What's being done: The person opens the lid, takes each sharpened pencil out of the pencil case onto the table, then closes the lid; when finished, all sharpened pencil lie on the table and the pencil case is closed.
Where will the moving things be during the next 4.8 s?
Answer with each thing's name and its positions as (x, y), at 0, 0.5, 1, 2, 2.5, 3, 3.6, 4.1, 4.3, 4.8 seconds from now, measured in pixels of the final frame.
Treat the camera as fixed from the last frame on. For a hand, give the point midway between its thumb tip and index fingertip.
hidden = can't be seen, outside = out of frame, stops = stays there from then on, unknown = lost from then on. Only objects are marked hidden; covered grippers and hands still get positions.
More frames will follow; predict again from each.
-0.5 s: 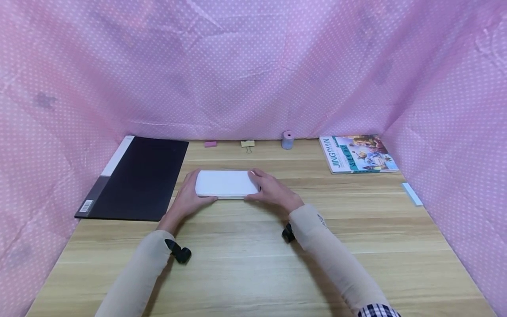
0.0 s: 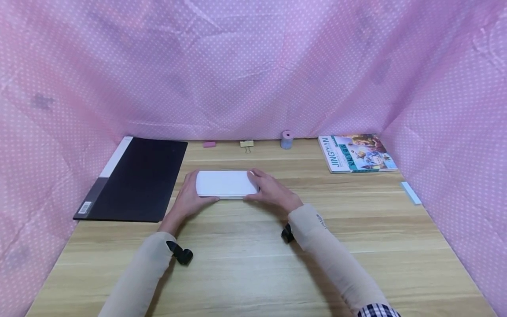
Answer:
white pencil case: (227, 184) (227, 184) (226, 184) (226, 174) stops
pink-red pencil with white eraser: hidden hidden hidden hidden hidden hidden (226, 178) (274, 176) (284, 174) (286, 174)
right hand: (244, 186) (243, 185) (243, 181) (254, 156) (252, 155) (236, 179) (244, 178) (287, 176) (299, 175) (302, 173)

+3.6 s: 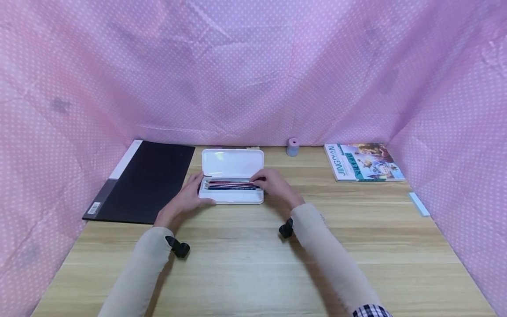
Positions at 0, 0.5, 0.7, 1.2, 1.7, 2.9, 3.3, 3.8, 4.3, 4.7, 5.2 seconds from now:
pink-red pencil with white eraser: (233, 182) (282, 181) (293, 180) (295, 180) (296, 180) (305, 183) stops
red striped pencil with black end: hidden hidden hidden hidden hidden (234, 183) (237, 183) (280, 180) (304, 188) stops
right hand: (250, 183) (293, 182) (305, 182) (308, 180) (306, 179) (246, 188) (247, 187) (287, 183) (312, 189) stops

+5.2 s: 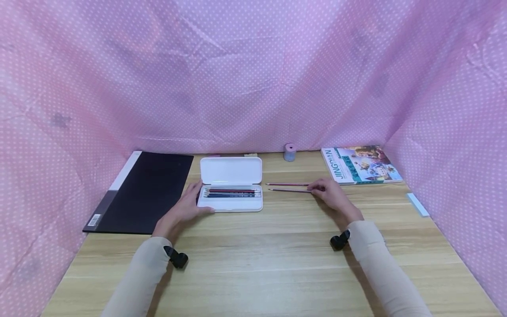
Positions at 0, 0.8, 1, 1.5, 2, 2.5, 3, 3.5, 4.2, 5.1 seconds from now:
dark green pencil with white eraser: hidden (226, 194) (226, 194) (226, 193) (251, 188) (295, 196) (299, 199) (299, 199) (303, 201) (303, 201)
right hand: (309, 190) (245, 197) (244, 197) (243, 198) (268, 190) (310, 198) (314, 202) (314, 201) (300, 193) (241, 195)

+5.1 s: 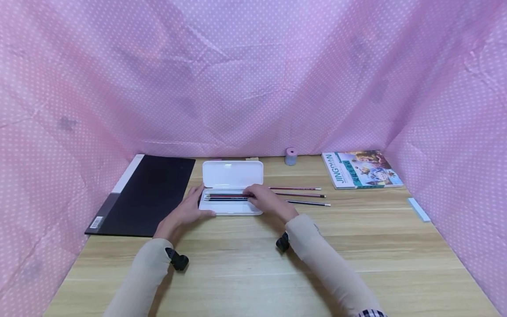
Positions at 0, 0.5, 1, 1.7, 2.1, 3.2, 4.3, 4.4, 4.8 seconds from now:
dark blue pencil with white eraser: (227, 198) (227, 198) (227, 198) (226, 198) (230, 195) (304, 209) (315, 213) stops
right hand: (243, 198) (242, 200) (242, 201) (241, 202) (243, 199) (315, 214) (310, 205) (302, 200) (258, 193)

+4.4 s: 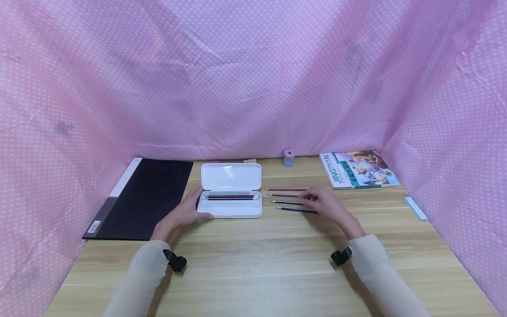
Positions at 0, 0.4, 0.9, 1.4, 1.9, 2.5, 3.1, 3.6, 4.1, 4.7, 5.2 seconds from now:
red pencil with white eraser: (230, 197) (230, 197) (229, 199) (230, 199) (261, 198) (300, 219) (303, 219) (296, 217) stops
right hand: (299, 201) (256, 194) (243, 199) (243, 201) (275, 202) (316, 223) (319, 224) (310, 213) (259, 194) (244, 197) (241, 201)

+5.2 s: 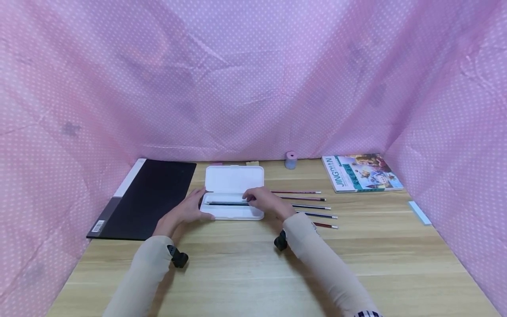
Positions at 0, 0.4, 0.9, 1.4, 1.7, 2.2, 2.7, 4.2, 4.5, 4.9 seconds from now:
light blue pencil: (229, 203) (227, 205) (242, 197) (278, 211) (299, 224) (306, 231) (300, 230) stops
black pencil with white eraser: (231, 204) (231, 204) (231, 204) (231, 204) (231, 204) (231, 204) (231, 204) (231, 204) (242, 201) (271, 216)
right hand: (244, 202) (243, 204) (256, 199) (292, 215) (313, 229) (322, 236) (316, 229) (246, 205) (258, 204) (291, 221)

